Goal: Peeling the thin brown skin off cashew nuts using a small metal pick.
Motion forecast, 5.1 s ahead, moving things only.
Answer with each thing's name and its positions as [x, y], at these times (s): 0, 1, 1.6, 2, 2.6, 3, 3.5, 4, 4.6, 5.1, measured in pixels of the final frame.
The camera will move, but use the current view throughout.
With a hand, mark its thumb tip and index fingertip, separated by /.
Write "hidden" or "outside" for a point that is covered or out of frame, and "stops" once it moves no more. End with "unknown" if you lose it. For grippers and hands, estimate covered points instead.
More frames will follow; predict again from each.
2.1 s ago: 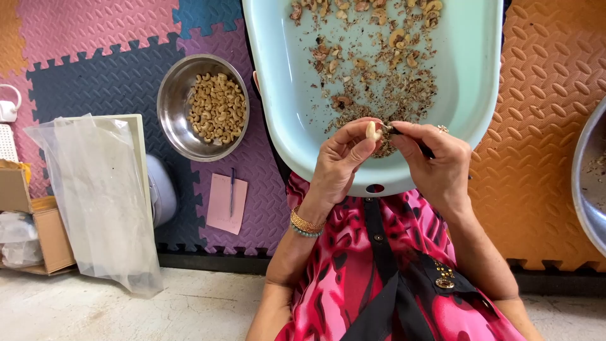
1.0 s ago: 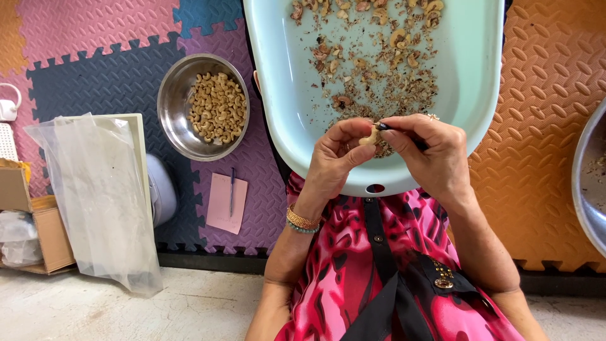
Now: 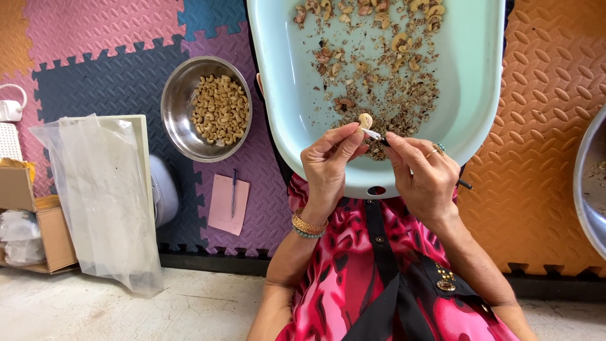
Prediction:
pale, mostly peeled cashew: [365, 122] [365, 122] [370, 127] [367, 126] [370, 129] [370, 129] [375, 136] [373, 131] [368, 128] [368, 126]
left hand: [360, 137]/[353, 126] [362, 137]/[355, 129] [367, 141]/[359, 135] [362, 137]/[355, 134] [366, 143]/[357, 138] [368, 145]/[357, 141] [370, 149]/[359, 141] [372, 145]/[365, 135] [371, 145]/[359, 135] [370, 141]/[357, 122]

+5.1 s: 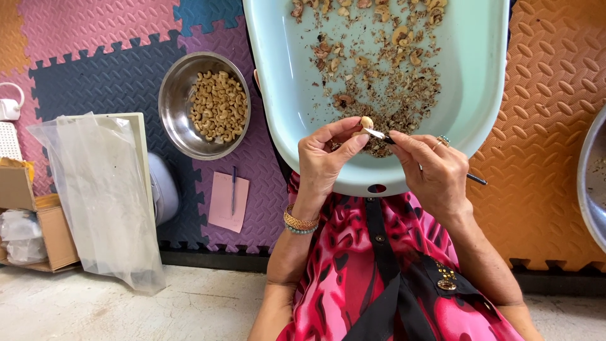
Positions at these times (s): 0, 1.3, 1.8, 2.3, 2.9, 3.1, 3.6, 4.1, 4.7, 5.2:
left hand: [368, 138]/[355, 119] [360, 130]/[357, 114] [357, 127]/[357, 111] [359, 129]/[358, 115] [361, 132]/[360, 118] [360, 132]/[359, 118] [359, 136]/[357, 120] [367, 139]/[365, 122] stops

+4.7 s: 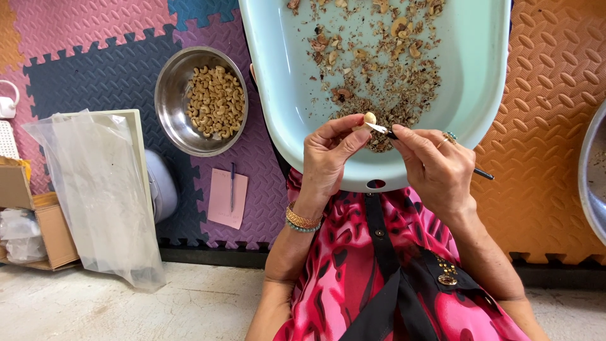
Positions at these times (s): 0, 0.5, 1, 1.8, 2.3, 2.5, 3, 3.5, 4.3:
small metal pick with black handle: [426, 150] [427, 149] [416, 136] [406, 136] [418, 141] [421, 150] [421, 150] [423, 145] [424, 150]
pale, mostly peeled cashew: [369, 119] [366, 121] [373, 125] [379, 137] [371, 127] [368, 123] [368, 122] [373, 129] [369, 121]
left hand: [366, 131]/[359, 115] [364, 132]/[358, 117] [364, 134]/[366, 122] [374, 142]/[375, 125] [377, 140]/[366, 121] [374, 138]/[361, 119] [376, 136]/[362, 117] [377, 141]/[367, 124] [375, 135]/[361, 117]
right hand: [401, 135]/[396, 130] [401, 133]/[394, 130] [393, 130]/[392, 120] [387, 128]/[384, 123] [404, 126]/[396, 119] [397, 137]/[391, 130] [395, 136]/[391, 131] [403, 130]/[399, 124] [399, 133]/[396, 130]

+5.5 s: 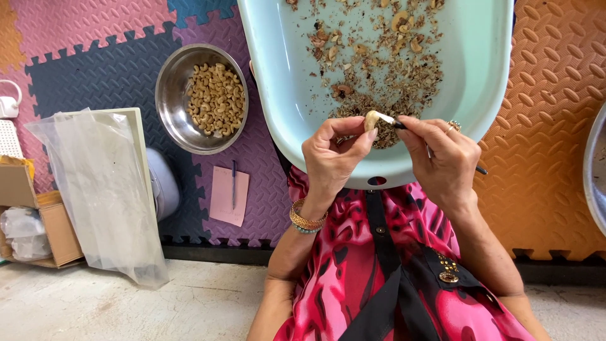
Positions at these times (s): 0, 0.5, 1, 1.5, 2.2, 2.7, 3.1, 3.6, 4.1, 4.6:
small metal pick with black handle: [426, 141] [424, 147] [427, 139] [424, 138] [422, 139] [434, 101] [431, 109] [420, 133] [428, 142] [426, 137]
pale, mostly peeled cashew: [371, 120] [368, 118] [276, 110] hidden hidden hidden hidden hidden hidden hidden
cashew with brown skin patches: hidden hidden hidden hidden [393, 27] [409, 87] [396, 114] [383, 135] [388, 134] [393, 137]
left hand: [376, 134]/[362, 122] [375, 133]/[360, 109] [272, 119]/[271, 112] [244, 77]/[230, 60] [387, 39]/[401, 27] [404, 102]/[418, 76] [397, 129]/[403, 97] [381, 150]/[379, 117] [383, 147]/[382, 129] [396, 149]/[394, 122]
right hand: [406, 125]/[400, 119] [404, 132]/[399, 126] [412, 128]/[406, 121] [404, 134]/[405, 119] [405, 135]/[405, 121] [410, 97]/[420, 83] [404, 107]/[407, 100] [395, 132]/[396, 123] [406, 137]/[404, 122] [399, 132]/[405, 126]

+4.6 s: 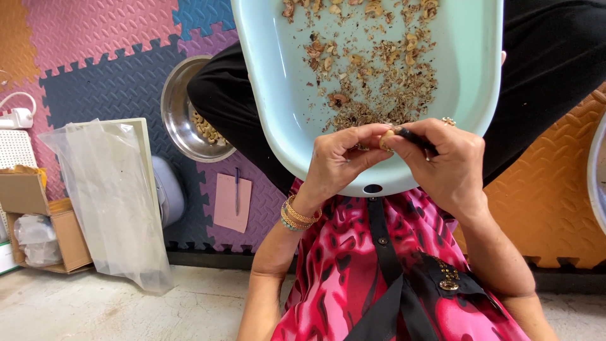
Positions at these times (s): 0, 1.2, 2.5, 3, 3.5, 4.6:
small metal pick with black handle: [419, 141] [437, 161] [333, 186] [336, 185] [379, 138] [423, 166]
cashew with brown skin patches: [386, 141] [381, 141] [292, 185] [313, 164] [337, 140] [368, 137]
left hand: [389, 154]/[387, 127] [383, 159]/[383, 128] [301, 193]/[292, 181] [315, 202]/[310, 196] [343, 153]/[337, 132] [369, 154]/[367, 125]
right hand: [392, 136]/[398, 130] [404, 160]/[401, 148] [329, 185]/[324, 171] [337, 187]/[333, 184] [377, 143]/[367, 121] [399, 156]/[394, 145]

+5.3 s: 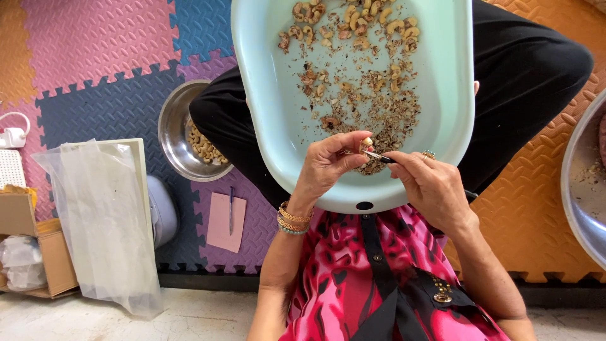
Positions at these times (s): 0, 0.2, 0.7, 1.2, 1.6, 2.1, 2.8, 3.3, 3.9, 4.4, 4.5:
small metal pick with black handle: [417, 172] [418, 174] [418, 170] [422, 162] [410, 169] [413, 168] [413, 167] [414, 167] [403, 162] [408, 158] [414, 154]
cashew with brown skin patches: [366, 145] [367, 146] [366, 146] [357, 133] [358, 140] [360, 147] [361, 147] [360, 149] [360, 143] [356, 134] [355, 123]
left hand: [368, 160]/[365, 133] [369, 161]/[368, 134] [364, 158]/[364, 134] [360, 143]/[357, 127] [361, 156]/[359, 129] [362, 163]/[359, 137] [361, 161]/[361, 134] [359, 163]/[361, 137] [359, 158]/[362, 133] [362, 150]/[359, 125] [359, 133]/[359, 114]
right hand: [395, 164]/[389, 153] [395, 166]/[389, 154] [392, 161]/[387, 151] [395, 144]/[392, 133] [388, 159]/[384, 152] [386, 161]/[384, 151] [394, 157]/[385, 149] [393, 158]/[384, 151] [393, 151]/[380, 154] [391, 151]/[384, 142] [397, 145]/[391, 137]

